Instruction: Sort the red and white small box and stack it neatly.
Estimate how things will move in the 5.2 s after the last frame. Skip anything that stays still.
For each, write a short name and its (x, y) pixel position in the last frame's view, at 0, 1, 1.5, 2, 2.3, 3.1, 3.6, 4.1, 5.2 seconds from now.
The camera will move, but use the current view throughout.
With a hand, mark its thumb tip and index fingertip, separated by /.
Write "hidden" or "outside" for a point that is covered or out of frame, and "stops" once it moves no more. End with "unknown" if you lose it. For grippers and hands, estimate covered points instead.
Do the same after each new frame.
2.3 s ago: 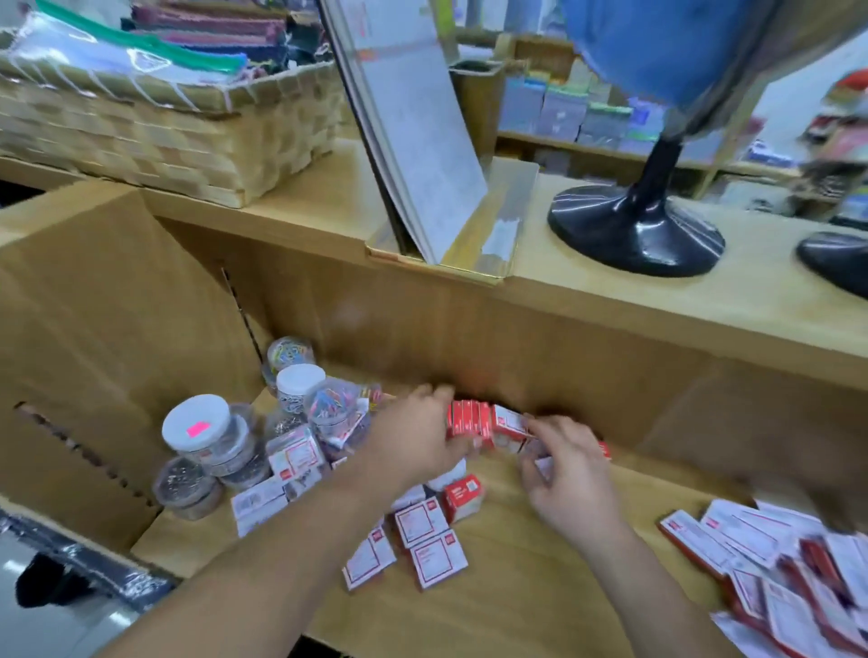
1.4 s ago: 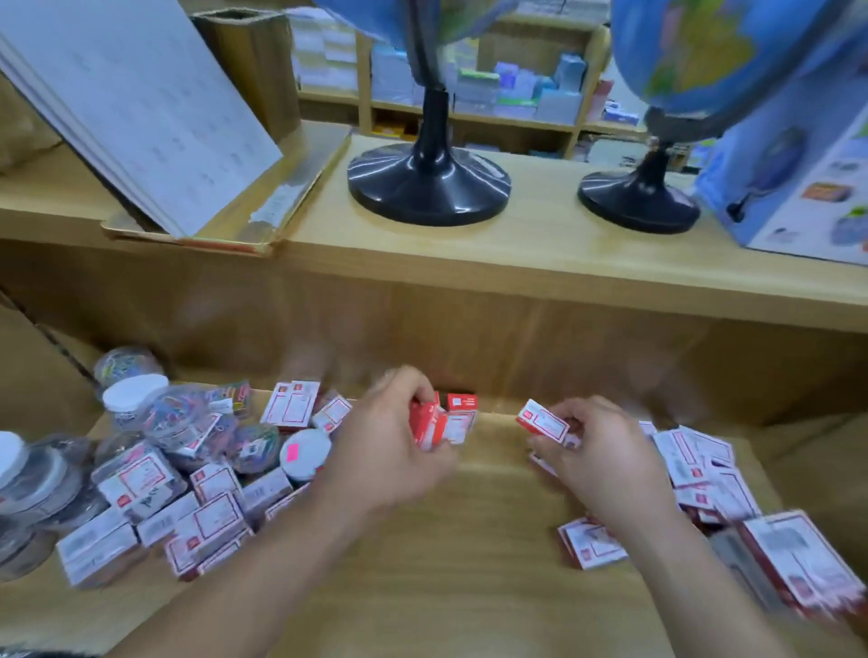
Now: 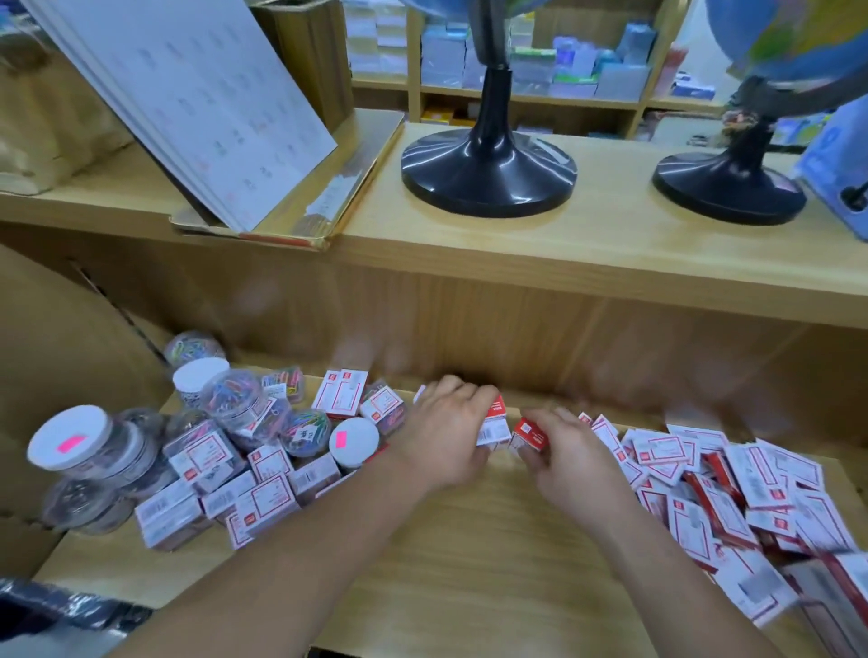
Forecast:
small red and white box: hidden (433, 405) (433, 405) (433, 405) (433, 405) (387, 407) (667, 459) (621, 421) (621, 421)
small red and white box with barcode: (494, 430) (329, 598) (343, 574) (343, 574) (343, 574) (343, 574) (343, 574) (343, 574) (361, 564)
small red and white box: (495, 407) (313, 564) (323, 550) (323, 550) (323, 550) (323, 550) (323, 550) (323, 550) hidden
small red and white box: (530, 434) (388, 537) (396, 529) stops
thin red and white staple box: hidden (413, 454) (423, 441) (463, 447) (457, 414) (412, 443) (412, 443) (412, 443) hidden
left hand: (490, 445)/(490, 403) (322, 626)/(317, 562) (322, 495)/(310, 463) (406, 421)/(390, 394) (362, 394)/(356, 402) (389, 424)/(387, 402) (556, 517)/(553, 471) (374, 647)/(366, 586) (398, 575)/(385, 548)
right hand: (523, 450)/(519, 418) (390, 563)/(387, 534) (432, 455)/(430, 430) (452, 454)/(457, 445) (448, 426)/(449, 410) (425, 440)/(440, 400) (658, 467)/(676, 455) (450, 571)/(453, 496) (490, 517)/(519, 480)

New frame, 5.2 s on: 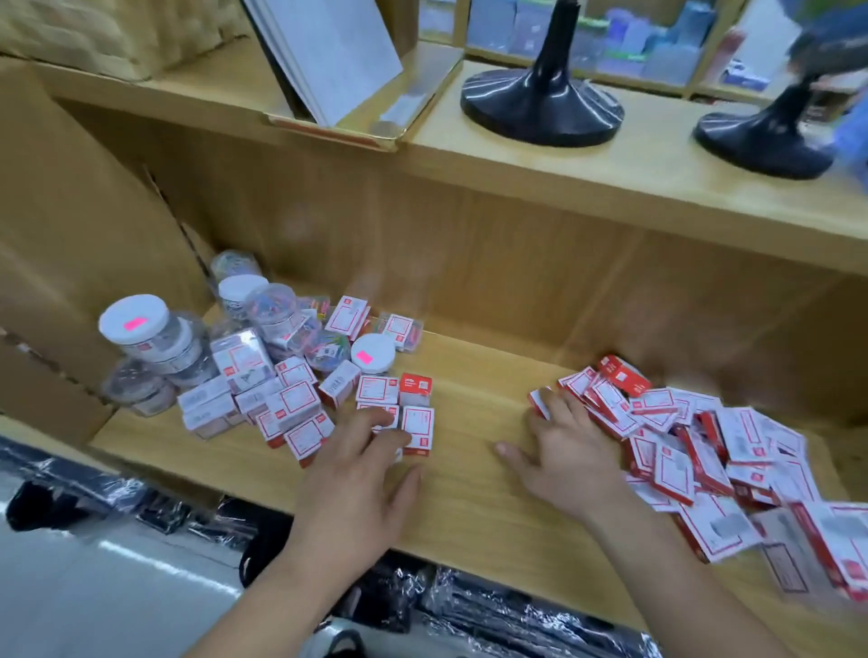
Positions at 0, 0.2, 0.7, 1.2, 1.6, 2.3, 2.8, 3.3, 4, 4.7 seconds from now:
small red and white box with barcode: (383, 460) (386, 459) (396, 448) (351, 417) hidden hidden hidden hidden hidden hidden
small red and white box: hidden hidden (372, 446) (313, 428) (273, 363) (243, 344) (243, 344) (243, 344) (243, 344) hidden
small red and white box: (416, 427) (416, 427) (428, 413) (436, 404) (422, 379) (397, 335) hidden hidden hidden hidden
left hand: (415, 472)/(406, 447) (384, 480)/(381, 442) (398, 471)/(377, 419) (350, 443)/(335, 378) (290, 406)/(278, 337) (278, 449)/(274, 404) (232, 449)/(206, 397) (177, 414)/(151, 370) (291, 473)/(298, 430) (693, 561)/(733, 481)
right hand: (499, 441)/(527, 418) (478, 441)/(503, 369) (409, 462)/(419, 353) (425, 412)/(418, 357) (370, 458)/(397, 373) (364, 347)/(388, 327) (258, 433)/(270, 347) (231, 416)/(280, 309) (363, 460)/(377, 432) (809, 587)/outside

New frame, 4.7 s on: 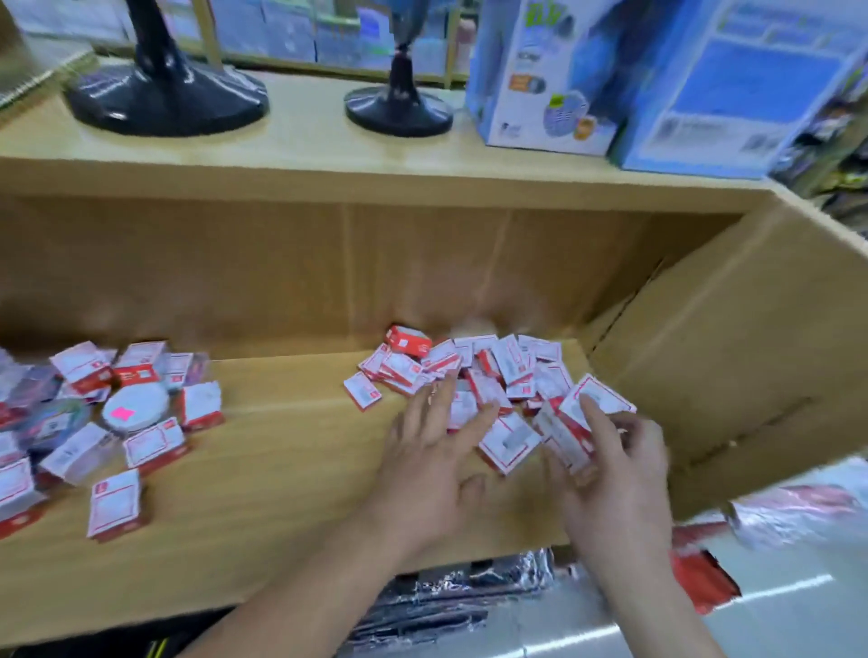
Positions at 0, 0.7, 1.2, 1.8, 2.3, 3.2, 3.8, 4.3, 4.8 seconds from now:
large red and white staple box: (597, 404) (589, 387) (569, 383) (610, 401) (607, 417) (617, 396) (580, 397) (555, 367) (513, 389)
large red and white staple box: hidden (545, 367) (545, 367) (545, 367) (545, 367) (551, 376) (503, 382) (510, 387) (522, 336)
large red and white staple box: hidden hidden hidden (550, 428) (548, 430) (464, 422) stops
large red and white staple box: hidden hidden hidden (527, 437) (532, 436) (444, 437) stops
large staple box with grey picture: (510, 441) (510, 441) (510, 441) (510, 441) (510, 441) (436, 463) (396, 482) stops
thin red and white staple box: (540, 349) (540, 349) (540, 349) (540, 349) (540, 349) (540, 349) (501, 352) stops
left hand: (482, 477)/(490, 398) (536, 407)/(559, 344) (505, 415)/(510, 375) (584, 379)/(581, 378) (568, 452)/(547, 404) (565, 407)/(574, 371) (500, 409)/(490, 370) (500, 423)/(511, 371) (501, 350)/(508, 316)
right hand: (555, 459)/(584, 405) (586, 399)/(598, 368) (548, 370)/(556, 355) (617, 371)/(628, 384) (640, 396)/(633, 417) (630, 383)/(643, 381) (583, 410)/(593, 374) (573, 383)/(561, 362) (510, 395)/(509, 365)

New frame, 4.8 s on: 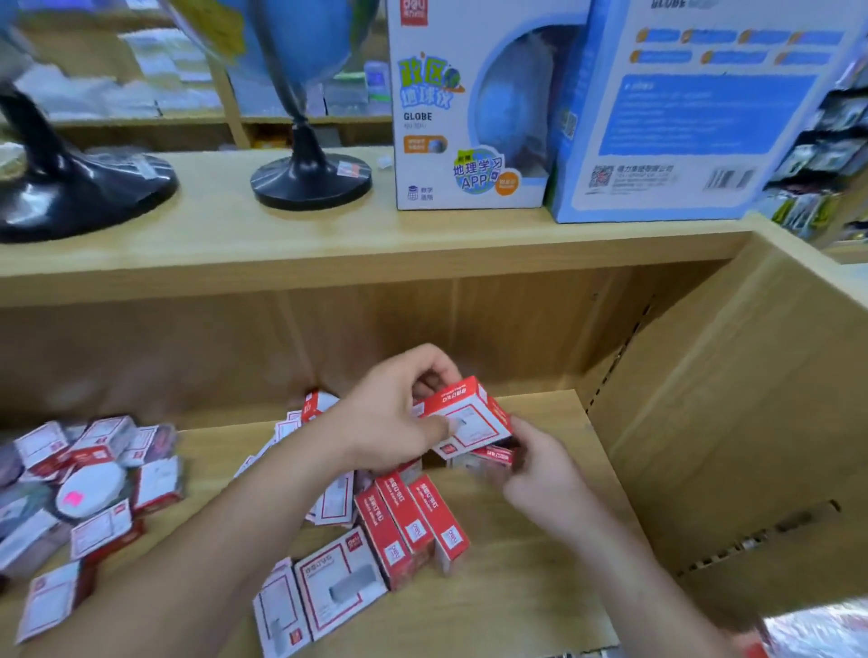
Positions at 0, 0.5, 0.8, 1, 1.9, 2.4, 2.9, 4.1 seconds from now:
large red and white staple box: (488, 459) (471, 487) (471, 487) (471, 487) (524, 480) (489, 420) (454, 406) (477, 390)
large red and white staple box: (465, 415) (555, 401) (538, 398) (539, 382) stops
thin red and white staple box: (471, 414) (471, 414) (468, 417) (470, 417) (466, 437) (469, 485) stops
left hand: (454, 425)/(459, 387) (432, 408)/(448, 387) (451, 430)/(451, 414) (457, 428)/(457, 412) (450, 444)/(467, 438) (467, 402)/(476, 385) (449, 389)/(441, 386) (457, 389)/(456, 384)
right hand: (477, 471)/(473, 436) (565, 414)/(568, 400) (557, 401)/(553, 370) (529, 419)/(542, 421) (512, 497)/(537, 472) (504, 416)/(508, 382) (450, 452)/(456, 437) (504, 418)/(514, 420)

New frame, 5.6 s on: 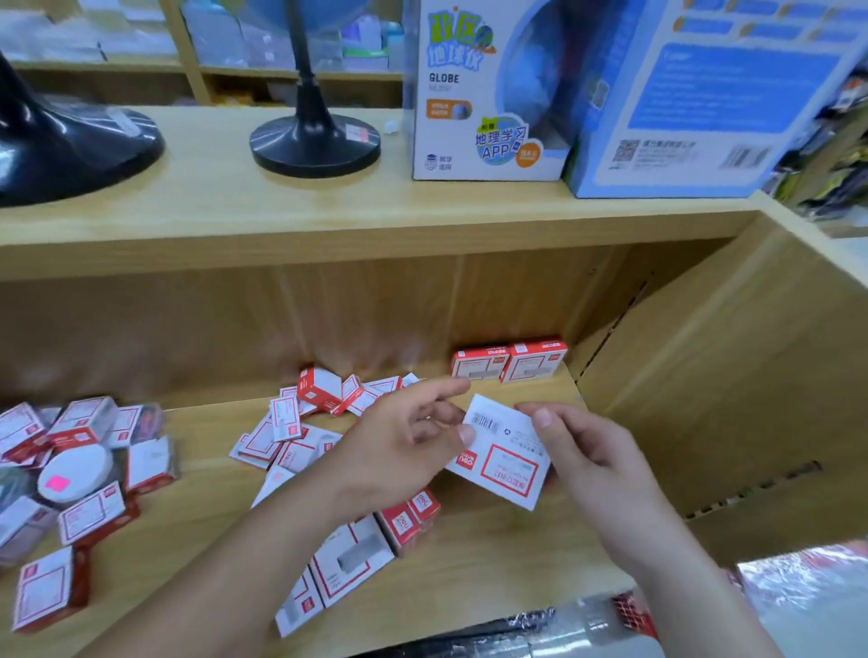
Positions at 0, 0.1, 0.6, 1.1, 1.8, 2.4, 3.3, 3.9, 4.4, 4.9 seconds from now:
large red and white staple box: (499, 452) (506, 448) (514, 427) (552, 391) (541, 374) stops
large red and white staple box: (423, 505) (423, 505) (423, 505) (423, 505) (423, 505) (423, 505) (456, 488) (438, 446) (465, 431) (557, 460)
large red and white staple box: (400, 524) (400, 524) (400, 524) (400, 524) (400, 524) (400, 524) (387, 508) (373, 520) (373, 520) (417, 495)
left hand: (467, 431)/(470, 388) (474, 443)/(481, 408) (475, 417)/(475, 384) (492, 411)/(498, 391) (517, 399)/(507, 396) (476, 386)/(499, 383) (382, 515)/(383, 464) (417, 422)/(422, 415) (345, 432)/(370, 406) (435, 506)/(432, 475)
right hand: (538, 416)/(512, 416) (552, 411)/(531, 404) (539, 434)/(537, 384) (570, 408)/(573, 386) (537, 392)/(551, 362) (546, 392)/(566, 363) (493, 472)/(475, 475) (468, 479)/(452, 442) (479, 447)/(482, 409) (545, 454)/(561, 427)

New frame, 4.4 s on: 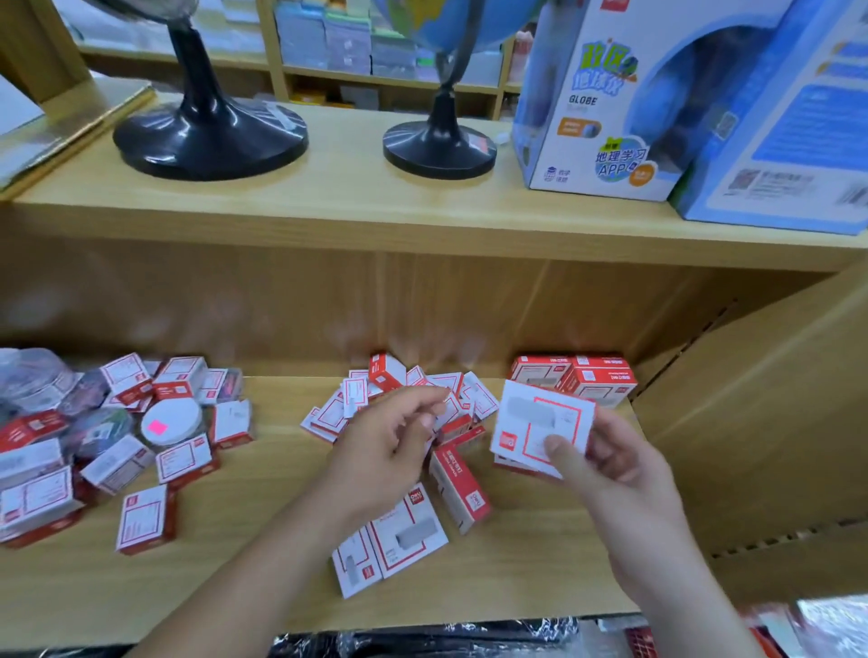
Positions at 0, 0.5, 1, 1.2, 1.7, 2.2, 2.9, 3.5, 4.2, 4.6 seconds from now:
large red and white staple box: (542, 429) (621, 470) (614, 490) (609, 481) (604, 480) (604, 480) (616, 461) (609, 394) stops
large red and white staple box: (458, 486) (494, 481) (542, 481) (561, 488) (570, 534) (585, 516) (613, 494) (612, 420) stops
large staple box with grey picture: (407, 530) (407, 530) (407, 530) (407, 530) (407, 530) (407, 530) (407, 530) (407, 530) (407, 530) (430, 520)
left hand: (421, 416)/(446, 395) (497, 498)/(493, 469) (515, 467)/(526, 461) (524, 502)/(528, 475) (515, 545)/(550, 518) (552, 528)/(556, 493) (594, 501)/(583, 473) (588, 431)/(569, 410) (550, 443)/(545, 409) (419, 507)/(421, 482)
right hand: (550, 446)/(555, 411) (606, 464)/(624, 441) (620, 512)/(630, 468) (610, 502)/(638, 458) (577, 539)/(568, 524) (593, 554)/(609, 525) (613, 513)/(612, 492) (609, 442)/(614, 399) (615, 454)/(637, 422) (525, 487)/(537, 442)

